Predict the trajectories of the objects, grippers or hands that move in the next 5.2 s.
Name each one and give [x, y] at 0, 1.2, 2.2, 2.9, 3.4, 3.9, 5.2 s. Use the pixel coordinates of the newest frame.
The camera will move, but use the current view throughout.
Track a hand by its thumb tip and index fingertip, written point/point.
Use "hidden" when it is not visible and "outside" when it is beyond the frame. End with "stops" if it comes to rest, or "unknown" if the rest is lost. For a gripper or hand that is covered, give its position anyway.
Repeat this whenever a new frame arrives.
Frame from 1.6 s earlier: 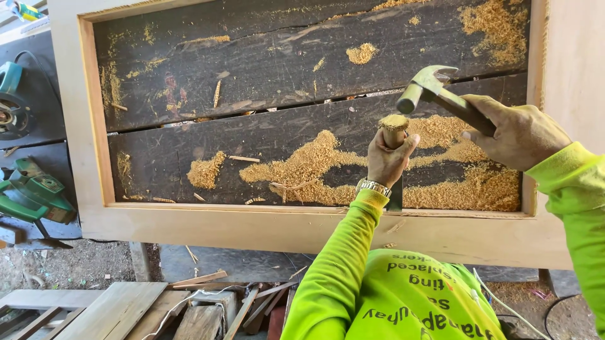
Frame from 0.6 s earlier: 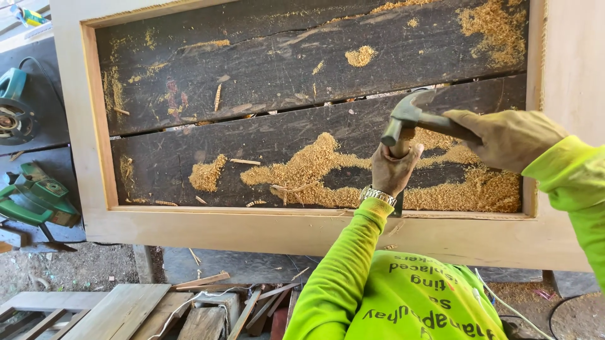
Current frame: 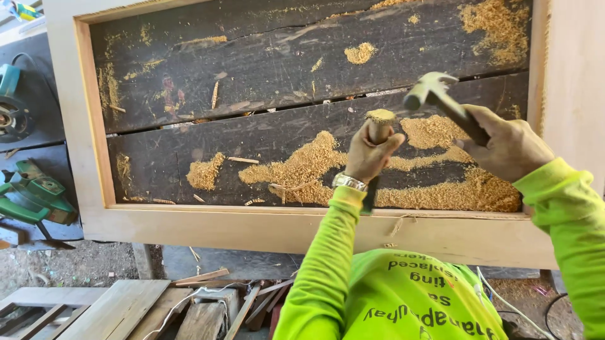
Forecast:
claw hammer with dark handle: [454, 110] [398, 124] [507, 221] [603, 213] [592, 213] [604, 211] [589, 189]
wood-handled chisel: [375, 154] [369, 161] [385, 246] [385, 281] [395, 284] [424, 305] [520, 288]
left hand: [400, 139]/[391, 137] [391, 145]/[379, 146] [392, 261]/[393, 236] [392, 288]/[356, 267] [408, 291]/[374, 273] [444, 313]/[429, 307] [535, 265]/[496, 243]
right hand: [455, 144]/[460, 111] [419, 137]/[410, 118] [488, 242]/[500, 235] [600, 240]/outside [596, 238]/outside [598, 233]/outside [594, 211]/[587, 193]

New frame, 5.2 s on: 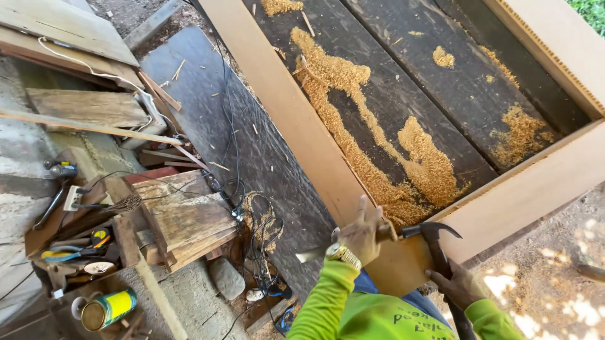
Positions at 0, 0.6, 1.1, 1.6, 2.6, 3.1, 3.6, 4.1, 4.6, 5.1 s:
claw hammer with dark handle: [441, 263] [454, 241] [474, 212] [494, 200] [533, 168] [529, 160] [525, 126] [502, 106] [504, 109] [501, 119]
wood-handled chisel: [354, 241] [348, 265] [354, 263] [343, 254] [425, 125] [414, 122] [412, 119] [412, 120] [412, 122] [418, 124]
left hand: [377, 240]/[379, 205] [361, 269]/[328, 237] [367, 268]/[355, 254] [362, 250]/[338, 236] [458, 106]/[450, 104] [446, 101]/[435, 99] [442, 100]/[432, 95] [442, 101]/[432, 97] [441, 101]/[432, 97] [449, 103]/[443, 99]
right hand: [428, 272]/[435, 268] [456, 262]/[472, 252] [479, 236]/[494, 226] [488, 220]/[500, 209] [515, 189]/[521, 173] [515, 184]/[519, 168] [511, 152]/[515, 135] [487, 132]/[487, 113] [482, 131]/[479, 115] [486, 143]/[483, 128]

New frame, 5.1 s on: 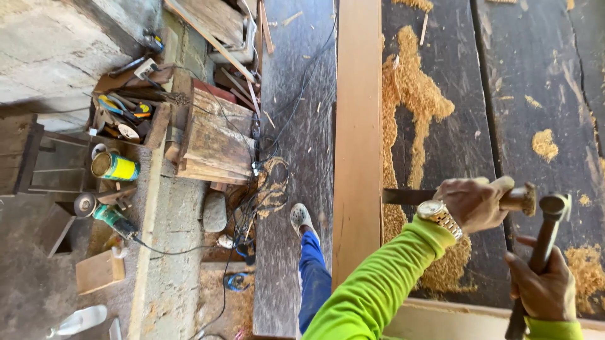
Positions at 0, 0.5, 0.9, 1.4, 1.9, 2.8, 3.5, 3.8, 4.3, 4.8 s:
claw hammer with dark handle: [543, 248] [551, 260] [564, 261] [575, 267] [516, 254] [554, 279] [556, 269] [572, 279] [522, 277] [556, 291]
wood-handled chisel: [459, 198] [450, 199] [451, 201] [450, 201] [446, 202] [448, 216] [444, 214] [443, 216] [441, 225] [446, 226]
left hand: [504, 201]/[501, 192] [497, 200]/[490, 192] [494, 201]/[488, 192] [490, 204]/[487, 193] [481, 205]/[481, 197] [491, 222]/[486, 215] [483, 215]/[480, 209] [480, 218]/[479, 211] [476, 234]/[477, 233] [486, 238]/[488, 228]
right hand: [509, 259]/[519, 243] [517, 267]/[529, 252] [525, 262]/[538, 251] [538, 253]/[550, 242] [499, 264]/[504, 250] [521, 282]/[532, 270] [517, 274]/[524, 264] [539, 277]/[546, 267] [497, 285]/[504, 269] [520, 294]/[533, 280]

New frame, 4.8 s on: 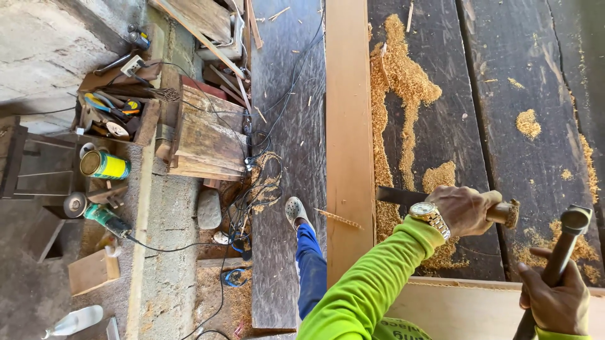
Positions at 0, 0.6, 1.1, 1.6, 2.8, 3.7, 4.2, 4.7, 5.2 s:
claw hammer with dark handle: [557, 262] [577, 273] [546, 261] [532, 257] [551, 268] [538, 261] [529, 270] [547, 272] [578, 313]
wood-handled chisel: [449, 204] [449, 210] [448, 210] [445, 206] [448, 216] [446, 216] [448, 227] stops
left hand: [489, 214]/[491, 204] [495, 211]/[491, 204] [492, 209]/[492, 205] [483, 211]/[486, 200] [492, 223]/[493, 209] [485, 221]/[490, 210] [493, 221]/[487, 220] [495, 231]/[496, 218] [493, 227]/[493, 217]
right hand: [522, 266]/[534, 253] [541, 262]/[549, 270] [516, 265]/[530, 247] [499, 268]/[503, 253] [518, 271]/[530, 258] [510, 269]/[518, 256] [499, 276]/[508, 263] [513, 275]/[524, 262] [567, 275]/[564, 296]

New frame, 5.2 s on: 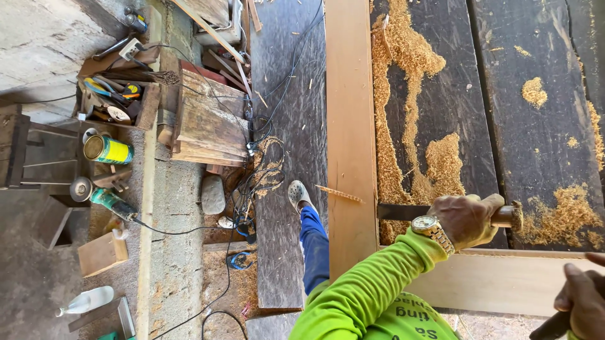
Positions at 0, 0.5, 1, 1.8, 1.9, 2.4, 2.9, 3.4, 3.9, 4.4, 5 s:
claw hammer with dark handle: [581, 302] [543, 265] [519, 269] [551, 281] [554, 282] [564, 287] [568, 296] [522, 279] outside [539, 278] [529, 285]
wood-handled chisel: [451, 214] [448, 218] [445, 217] [449, 232] [452, 235] [459, 240] [451, 233] [447, 232] [447, 229] [442, 227] [439, 228]
left hand: [496, 217]/[496, 207] [487, 215]/[492, 211] [483, 219]/[487, 212] [489, 239]/[486, 226] [492, 240]/[490, 228] [502, 251]/[501, 236] [491, 239]/[494, 223] [486, 233]/[488, 223] [492, 236]/[491, 223] [483, 229]/[484, 217] [484, 237]/[482, 222]
right hand: [571, 265]/[567, 286] [512, 279]/[521, 265] [492, 278]/[498, 263] [516, 284]/[529, 274] [518, 284]/[533, 273] [526, 281]/[542, 275] [533, 289]/[548, 280] [507, 288]/[513, 275] [578, 290]/[582, 287] [508, 288]/[517, 275] [497, 293]/[507, 281]

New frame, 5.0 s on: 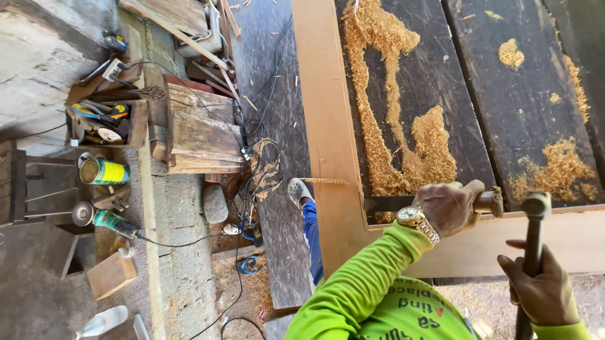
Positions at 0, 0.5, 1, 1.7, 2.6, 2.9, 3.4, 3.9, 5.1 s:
claw hammer with dark handle: [533, 250] hidden hidden [496, 248] [475, 234] [474, 235] [474, 232] [513, 236] [524, 206]
wood-handled chisel: [435, 202] [434, 197] [433, 196] [428, 209] [358, 193] [380, 208] [372, 176] [389, 181] [390, 183]
left hand: [480, 205]/[478, 191] [476, 197]/[472, 189] [476, 193]/[471, 188] [463, 225]/[470, 209] [374, 196]/[369, 183] [394, 215]/[391, 204] [404, 172]/[398, 165] [424, 186]/[415, 175] [419, 188]/[414, 174]

